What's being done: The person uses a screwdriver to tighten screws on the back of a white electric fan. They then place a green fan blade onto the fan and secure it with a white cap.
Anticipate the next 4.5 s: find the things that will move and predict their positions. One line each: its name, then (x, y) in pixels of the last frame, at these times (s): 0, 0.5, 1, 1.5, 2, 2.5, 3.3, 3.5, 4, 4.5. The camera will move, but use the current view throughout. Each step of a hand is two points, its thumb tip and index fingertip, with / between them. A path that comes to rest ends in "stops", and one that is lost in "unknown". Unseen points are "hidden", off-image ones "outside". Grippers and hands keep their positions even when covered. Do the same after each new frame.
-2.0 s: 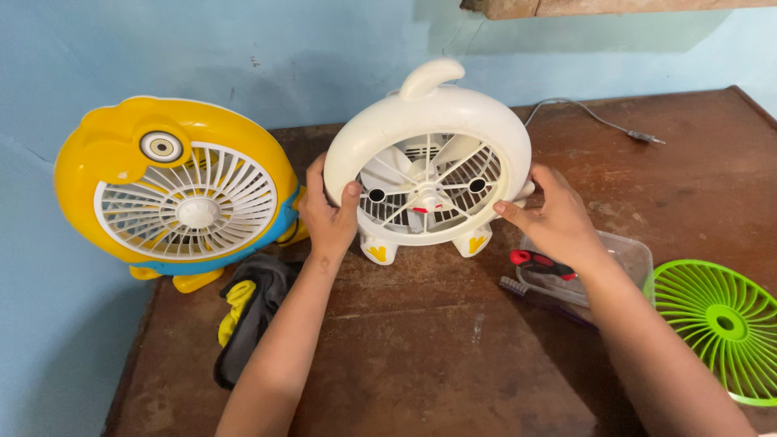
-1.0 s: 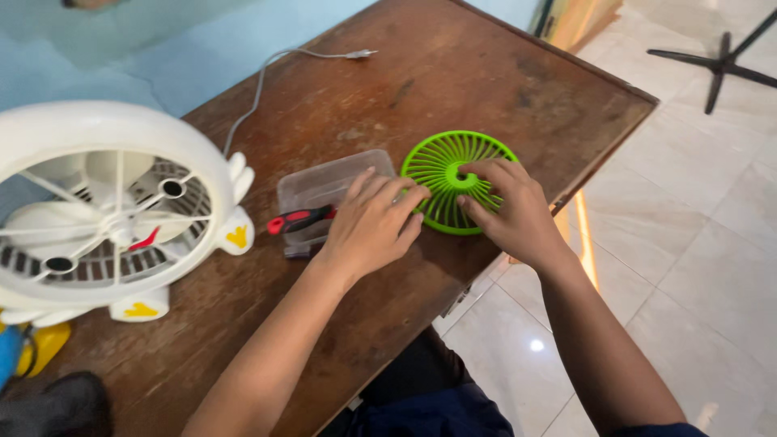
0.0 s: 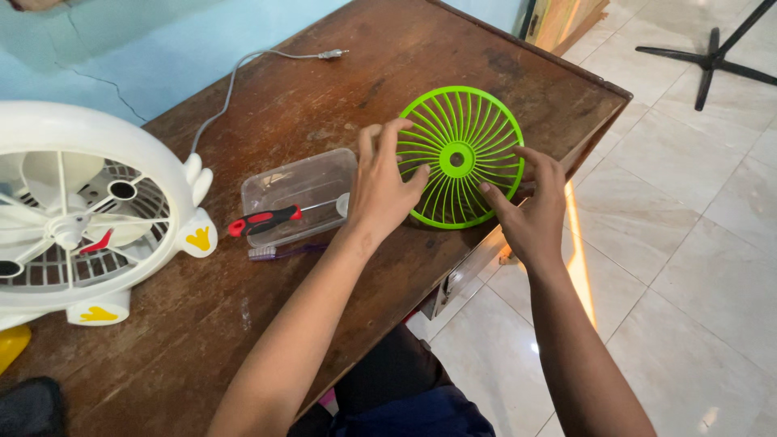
round green fan grille: (456, 159) (274, 171) (42, 240) (21, 253) (36, 243) (41, 250) (50, 256) (50, 260) stops
left hand: (423, 171)/(406, 127) (229, 203)/(185, 167) (14, 301)/outside outside (16, 301)/outside (26, 303)/outside (15, 311)/outside (16, 311)/outside (16, 307)/outside (58, 297)/outside
right hand: (485, 188)/(515, 150) (329, 215)/(342, 157) (136, 269)/(100, 206) (106, 253)/(75, 209) (112, 248)/(79, 197) (118, 238)/(95, 165) (128, 239)/(128, 140) (127, 242)/(131, 143) (127, 241)/(135, 144) (111, 249)/(117, 148)

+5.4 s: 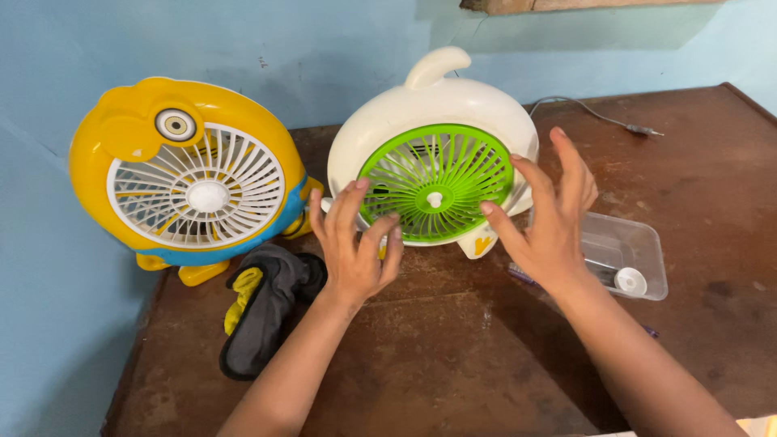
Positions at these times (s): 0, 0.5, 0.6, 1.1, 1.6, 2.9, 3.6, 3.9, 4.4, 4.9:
small white round cap: (630, 282) (630, 282) (630, 282) (620, 258) (606, 220) (440, 232) (433, 230) (428, 216) (428, 207) (430, 205)
left hand: (395, 225)/(392, 215) (570, 288)/(581, 281) (594, 281)/(606, 275) (605, 272)/(611, 261) (590, 209)/(601, 206) (427, 235)/(435, 215) (442, 247)/(427, 225) (430, 233)/(416, 219) (429, 220)/(419, 205) (430, 217)/(423, 194)
right hand: (486, 204)/(516, 157) (635, 245)/(636, 219) (647, 258)/(644, 233) (626, 264)/(619, 241) (620, 223)/(620, 207) (446, 232)/(448, 213) (449, 226)/(453, 216) (456, 224)/(451, 209) (437, 225)/(439, 212) (436, 221)/(439, 209)

